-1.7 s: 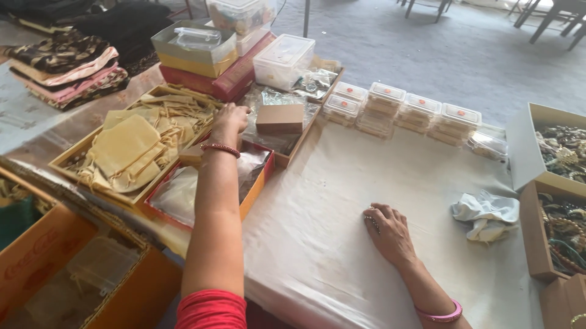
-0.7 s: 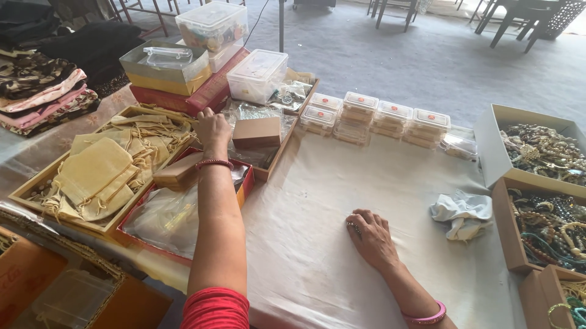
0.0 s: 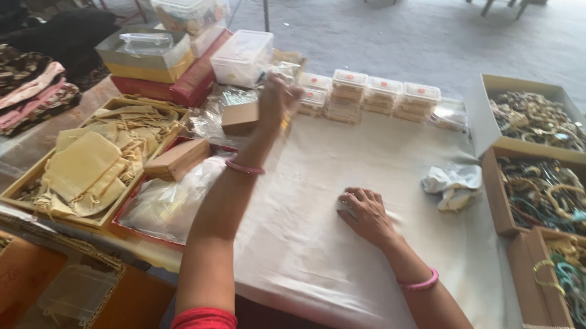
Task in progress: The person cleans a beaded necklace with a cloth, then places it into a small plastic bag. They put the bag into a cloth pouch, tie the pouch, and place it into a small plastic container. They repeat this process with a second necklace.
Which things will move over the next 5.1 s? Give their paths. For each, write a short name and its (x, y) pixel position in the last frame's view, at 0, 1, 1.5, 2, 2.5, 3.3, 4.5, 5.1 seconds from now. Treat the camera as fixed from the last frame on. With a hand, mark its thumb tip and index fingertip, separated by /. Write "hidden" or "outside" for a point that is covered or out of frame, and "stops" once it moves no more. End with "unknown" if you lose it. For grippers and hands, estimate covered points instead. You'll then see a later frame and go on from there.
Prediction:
white and gold beaded necklace: (344, 202) (394, 193) (366, 202) (345, 194) (343, 198) (350, 184) (330, 156) (322, 181)
small clear plastic bag: (282, 73) (316, 169) (310, 166) (301, 165) (309, 160) (302, 167) (328, 142) (316, 157)
left hand: (278, 74)/(286, 77) (324, 202)/(324, 188) (316, 187)/(320, 184) (322, 192)/(321, 175) (323, 184)/(324, 175) (318, 184)/(323, 175) (319, 173)/(309, 149) (313, 173)/(327, 163)
right hand: (340, 211)/(341, 198) (402, 181)/(394, 179) (377, 185)/(360, 188) (339, 176)/(340, 178) (338, 179)/(340, 181) (356, 164)/(345, 171) (340, 135)/(337, 133) (336, 123)/(345, 121)

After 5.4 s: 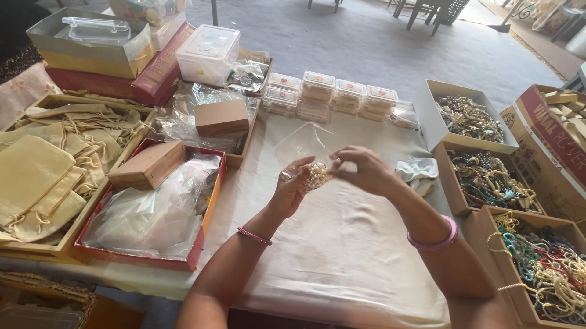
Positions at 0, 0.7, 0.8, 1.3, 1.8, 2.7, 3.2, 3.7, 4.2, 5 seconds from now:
white and gold beaded necklace: (317, 175) (310, 180) (307, 177) (312, 191) (331, 197) (313, 195) (313, 172) (333, 195) (334, 201) (332, 192)
small clear plastic bag: (309, 154) (308, 161) (313, 162) (328, 183) (338, 187) (326, 192) (331, 168) (338, 185) (334, 200) (338, 184)
left hand: (307, 168)/(314, 157) (303, 169)/(306, 166) (302, 166)/(303, 162) (311, 174)/(317, 173) (326, 197)/(331, 186) (309, 183)/(315, 182) (304, 179)/(308, 167) (334, 207)/(328, 181) (335, 209)/(329, 194) (331, 198)/(327, 184)
right hand: (330, 174)/(331, 168) (343, 161)/(351, 159) (359, 150)/(370, 154) (351, 170)/(349, 162) (353, 180)/(350, 170) (345, 186)/(344, 180) (346, 184)/(349, 163) (344, 179)/(344, 177) (332, 186)/(340, 191) (352, 171)/(343, 173)

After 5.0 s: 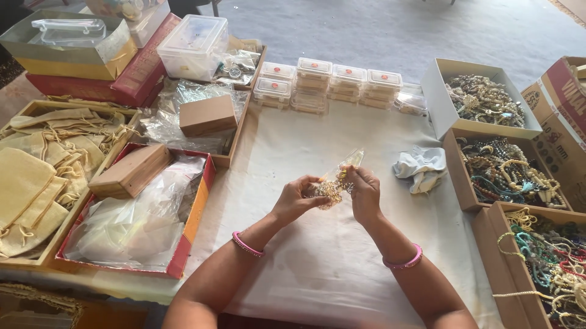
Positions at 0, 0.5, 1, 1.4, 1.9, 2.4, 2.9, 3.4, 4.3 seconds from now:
white and gold beaded necklace: (330, 191) (327, 198) (314, 201) (312, 188) (335, 187) (350, 186) (349, 187) (349, 183) (380, 166)
small clear plastic bag: (336, 182) (332, 190) (320, 196) (313, 187) (335, 187) (352, 184) (351, 184) (351, 181) (381, 164)
beige drawstring cloth pouch: (18, 185) (18, 185) (18, 185) (18, 185) (18, 185) (18, 185) (31, 174) (216, 110) (350, 147)
left hand: (328, 199)/(324, 183) (325, 194)/(322, 194) (317, 189)/(318, 180) (307, 180)/(310, 176) (330, 185)/(325, 179) (79, 136)/(71, 133) (31, 201)/(37, 189) (245, 137)/(251, 126) (349, 146)/(345, 122)
right hand: (352, 167)/(343, 169) (335, 179)/(333, 175) (320, 201)/(316, 180) (321, 194)/(319, 179) (344, 175)/(335, 177) (361, 175)/(353, 178) (360, 175)/(353, 179) (361, 173)/(353, 174) (394, 167)/(401, 156)

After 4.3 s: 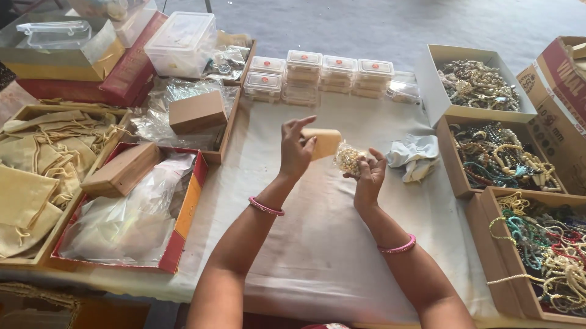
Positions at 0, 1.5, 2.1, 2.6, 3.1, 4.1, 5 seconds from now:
white and gold beaded necklace: (349, 160) (324, 175) (320, 180) (313, 179) (310, 186) (314, 171) hidden
small clear plastic bag: (350, 158) (324, 174) (320, 179) (313, 179) (310, 186) (314, 171) hidden
beige drawstring cloth pouch: (321, 143) (296, 149) (301, 148) (305, 151) stops
left hand: (314, 141)/(308, 118) (306, 171)/(313, 161) (310, 180)/(320, 163) (303, 175)/(310, 162) (308, 172)/(308, 168) (306, 170)/(305, 155) (305, 172)/(300, 152)
right hand: (361, 160)/(369, 149) (336, 172)/(335, 171) (328, 178)/(336, 157) (315, 179)/(323, 156) (305, 194)/(308, 171) (317, 177)/(319, 167) (308, 167)/(310, 155)

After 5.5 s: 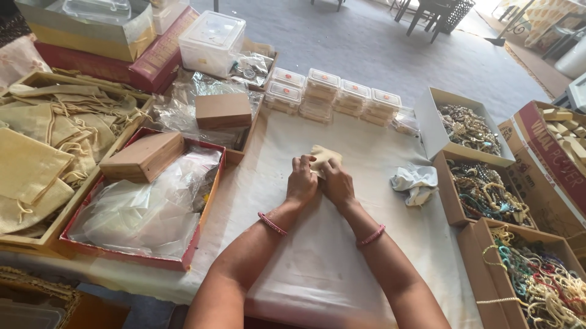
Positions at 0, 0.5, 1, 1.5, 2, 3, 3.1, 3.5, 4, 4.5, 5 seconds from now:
beige drawstring cloth pouch: (323, 160) (308, 168) (318, 171) (323, 160) (334, 153) (330, 175) (328, 175) (329, 174) (327, 196) (327, 196) (330, 191)
left hand: (314, 174)/(313, 159) (311, 161)/(295, 149) (309, 172)/(305, 161) (321, 171)/(330, 161) (333, 177)/(316, 140) (323, 197)/(321, 191) (325, 197)/(321, 191) (328, 213)/(322, 196) (325, 191)/(328, 188) (325, 194)/(330, 181) (327, 195)/(327, 186)
right hand: (318, 175)/(321, 167) (309, 185)/(312, 161) (315, 178)/(329, 155) (331, 171)/(336, 159) (351, 168)/(349, 165) (332, 198)/(330, 191) (331, 202)/(329, 195) (335, 196)/(332, 190) (334, 190)/(333, 190) (331, 196)/(332, 185) (335, 195)/(343, 191)

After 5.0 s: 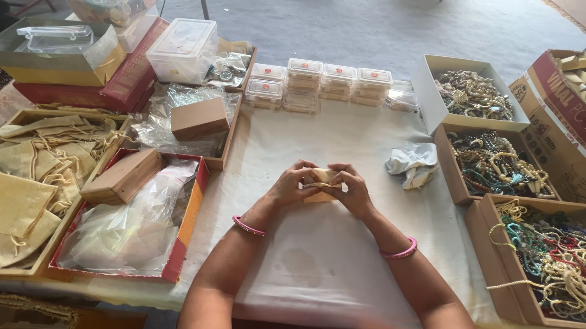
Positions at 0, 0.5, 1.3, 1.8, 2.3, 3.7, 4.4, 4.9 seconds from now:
beige drawstring cloth pouch: (320, 185) (322, 184) (320, 186) (319, 188) (324, 180) (327, 191) (327, 183) (315, 201)
left hand: (318, 189)/(317, 180) (320, 182)/(317, 175) (320, 194)/(318, 176) (320, 198)/(313, 180) (322, 175)/(315, 160) (325, 181)/(318, 173) (325, 180)/(322, 173) (315, 178)/(310, 175)
right hand: (325, 189)/(332, 183) (324, 186)/(331, 171) (321, 197)/(322, 174) (322, 197)/(322, 179) (327, 182)/(332, 162) (334, 178)/(340, 172) (323, 185)/(325, 176) (312, 191)/(312, 191)

